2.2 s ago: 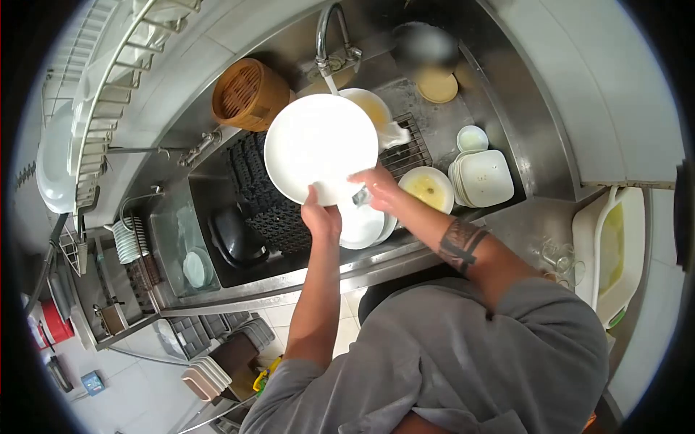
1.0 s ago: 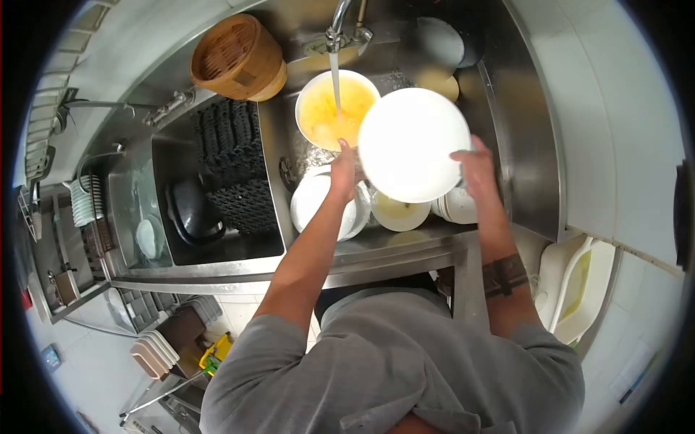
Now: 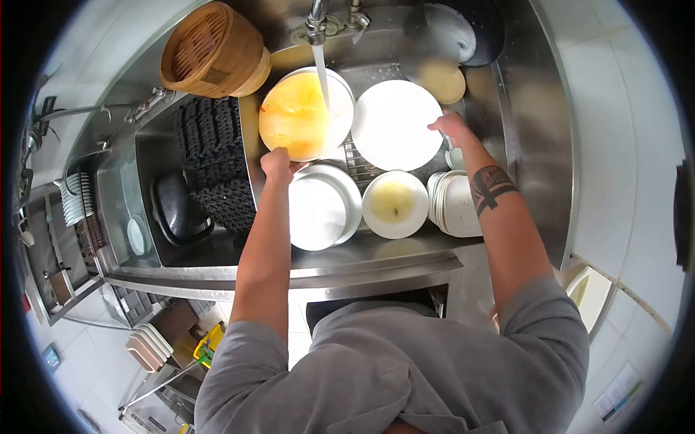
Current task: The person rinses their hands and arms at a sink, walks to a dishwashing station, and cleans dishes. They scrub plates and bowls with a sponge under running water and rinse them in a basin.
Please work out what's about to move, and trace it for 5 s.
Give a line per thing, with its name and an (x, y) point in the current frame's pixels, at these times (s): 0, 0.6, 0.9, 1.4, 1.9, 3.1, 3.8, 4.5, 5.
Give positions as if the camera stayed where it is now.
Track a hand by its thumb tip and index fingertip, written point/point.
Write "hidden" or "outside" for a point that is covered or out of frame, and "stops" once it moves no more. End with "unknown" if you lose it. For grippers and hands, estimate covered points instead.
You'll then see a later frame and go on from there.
large white plate: (397, 125) (386, 153) stops
large white plate: (304, 116) (248, 154) (246, 173) (284, 146) (321, 133) (337, 108) (294, 143) (317, 142) (361, 118)
blue-green sponge: (447, 139) (374, 120) (278, 158) (329, 104) (297, 105) (382, 74) (308, 164) (374, 186) (430, 149)
left hand: (287, 145)/(288, 144) (266, 139)/(263, 131) (240, 144)/(252, 133) (263, 130)/(280, 124) (275, 133)/(294, 126) (304, 81)/(316, 79) (253, 143)/(267, 133) (300, 163)/(299, 150) (341, 127)/(338, 142)
right hand: (429, 122)/(430, 112) (363, 127)/(378, 100) (280, 162)/(274, 129) (310, 119)/(313, 84) (292, 124)/(292, 92) (379, 74)/(393, 61) (309, 170)/(296, 145) (359, 165)/(360, 141) (385, 123)/(363, 120)

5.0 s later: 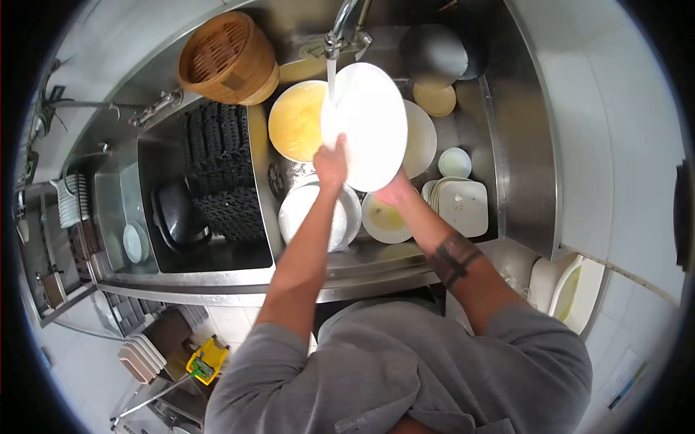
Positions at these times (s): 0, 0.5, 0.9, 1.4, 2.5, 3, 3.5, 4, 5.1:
large white plate: (365, 127) (416, 138) (401, 137) stops
large white plate: (303, 122) (303, 122) (308, 121) (308, 119) (307, 119) (307, 118) (308, 119) (309, 118) (284, 154)
blue-green sponge: (426, 155) (467, 128) (448, 133) (455, 47) (442, 40) (441, 39) (437, 39) (439, 42) (259, 173)
left hand: (344, 136)/(340, 150) (338, 139)/(349, 145) (323, 148)/(337, 152) (311, 137)/(314, 138) (320, 139)/(328, 138) (317, 138)/(324, 138) (314, 141)/(316, 148) (314, 143)/(319, 145) (232, 159)/(246, 148)
right hand: (386, 132)/(365, 130) (450, 132)/(452, 117) (437, 135)/(443, 123) (449, 50)/(455, 29) (434, 49)/(426, 41) (434, 49)/(428, 43) (431, 47)/(426, 44) (431, 48)/(425, 41) (262, 193)/(256, 153)

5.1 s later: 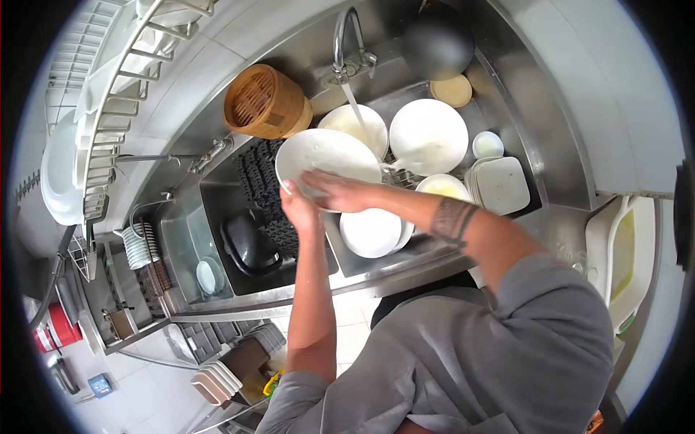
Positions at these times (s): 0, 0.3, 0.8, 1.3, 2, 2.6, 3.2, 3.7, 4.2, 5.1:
large white plate: (329, 168) (349, 169) (299, 182) (327, 189) (434, 158) (430, 130) (425, 136) stops
large white plate: (355, 125) (355, 125) (355, 125) (355, 125) (355, 125) (349, 133) (347, 136) (332, 150) (320, 171) (308, 191)
blue-green sponge: (312, 187) (306, 168) (359, 203) (390, 162) (461, 112) (470, 110) (443, 41) (418, 44) (302, 188) (333, 176)
left hand: (287, 179)/(297, 169) (307, 179)/(316, 173) (287, 214)/(295, 200) (305, 180)/(300, 175) (401, 149)/(393, 159) (359, 156)/(366, 158) (363, 154)/(373, 153) (342, 156)/(338, 155) (292, 180)/(296, 171) (279, 201)/(287, 192)
right hand: (317, 202)/(306, 172) (302, 172)/(301, 148) (340, 192)/(339, 175) (367, 161)/(373, 139) (459, 123)/(449, 113) (457, 118)/(457, 107) (433, 43)/(434, 22) (406, 48)/(408, 44) (308, 201)/(299, 177) (328, 187)/(319, 171)

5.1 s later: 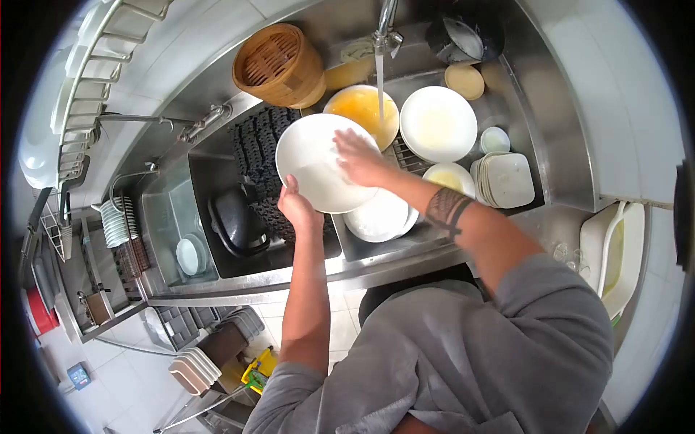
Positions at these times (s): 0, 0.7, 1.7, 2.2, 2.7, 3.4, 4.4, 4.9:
large white plate: (328, 163) (349, 181) (346, 137) (409, 149) (440, 126) (438, 120) stops
blue-green sponge: (346, 152) (371, 155) (389, 191) (445, 139) (477, 108) (443, 123) (416, 113) (417, 123)
left hand: (289, 173)/(296, 164) (309, 183)/(320, 179) (336, 168)/(330, 159) (381, 152)/(374, 164) (414, 133)/(400, 134) (410, 131)/(402, 136) stops
right hand: (340, 163)/(331, 145) (365, 167)/(360, 139) (378, 171)/(382, 155) (426, 144)/(408, 139) (464, 112)/(478, 100) (439, 132)/(438, 110) (411, 123)/(408, 111) (413, 132)/(408, 117)

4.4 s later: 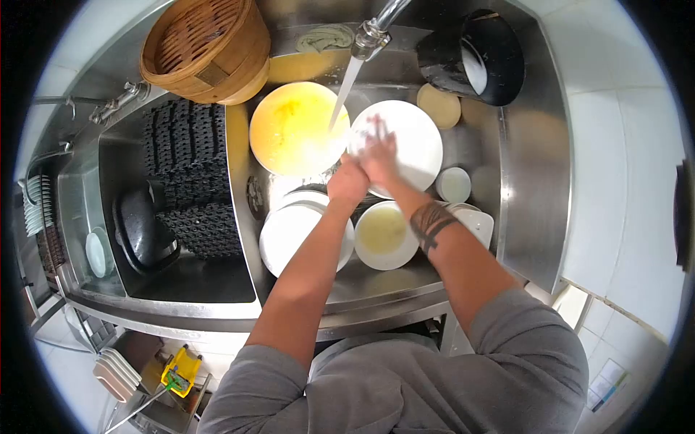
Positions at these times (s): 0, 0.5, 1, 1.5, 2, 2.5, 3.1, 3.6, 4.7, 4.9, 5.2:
large white plate: (300, 129) (300, 129) (300, 129) (299, 128) (296, 128) (293, 147) (298, 210) (256, 184) (358, 195) (377, 171) (392, 184)
blue-green sponge: (372, 135) (371, 149) (405, 135) (396, 125) (453, 175) (457, 66) (269, 131) (328, 220) (437, 182) (450, 177) (451, 182)
left hand: (357, 159)/(347, 161) (354, 158)/(344, 159) (336, 147)/(341, 149) (316, 154)/(331, 150) (320, 154)/(336, 151) (280, 157)/(274, 148) (243, 204)/(249, 173) (213, 225)/(217, 203) (291, 169)/(290, 161) (322, 171)/(321, 164) (341, 170)/(337, 161)
right hand: (363, 146)/(363, 129) (363, 159)/(361, 138) (398, 140)/(397, 125) (386, 132)/(391, 113) (462, 157)/(455, 150) (455, 69)/(449, 65) (249, 130)/(281, 87) (300, 203)/(308, 182) (436, 179)/(424, 153) (416, 177)/(427, 158) (421, 195)/(417, 187)

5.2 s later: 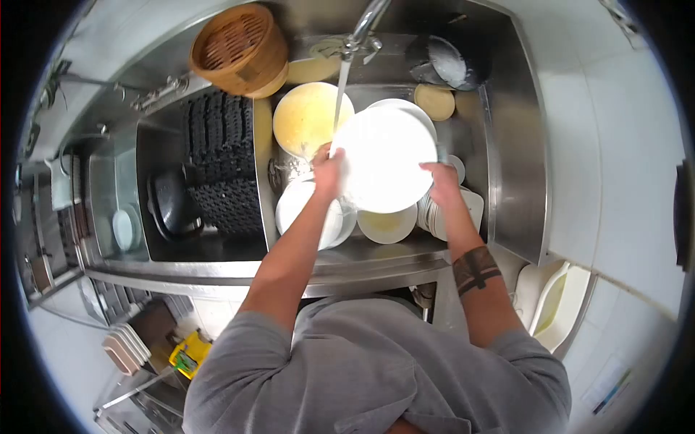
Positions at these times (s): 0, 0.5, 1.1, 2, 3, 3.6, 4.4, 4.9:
large white plate: (383, 159) (401, 136) (396, 138) (396, 138) (396, 138) (396, 138) (396, 138) hidden
large white plate: (312, 120) (309, 118) (300, 105) (291, 210) (240, 215) (381, 214) (405, 134) (380, 139)
blue-green sponge: (436, 160) (442, 169) (480, 121) (308, 121) (334, 216) (397, 126) (466, 60) hidden
left hand: (344, 150)/(341, 144) (318, 138)/(327, 139) (302, 117)/(304, 116) (283, 149)/(295, 152) (246, 183)/(259, 169) (359, 181)/(353, 176) (360, 132)/(353, 133) (364, 134)/(355, 138)
right hand: (412, 172)/(409, 166) (432, 147)/(432, 143) (464, 115)/(480, 108) (290, 119)/(315, 95) (316, 203)/(319, 177) (415, 137)/(399, 121) (465, 61)/(473, 45) (420, 131)/(413, 132)

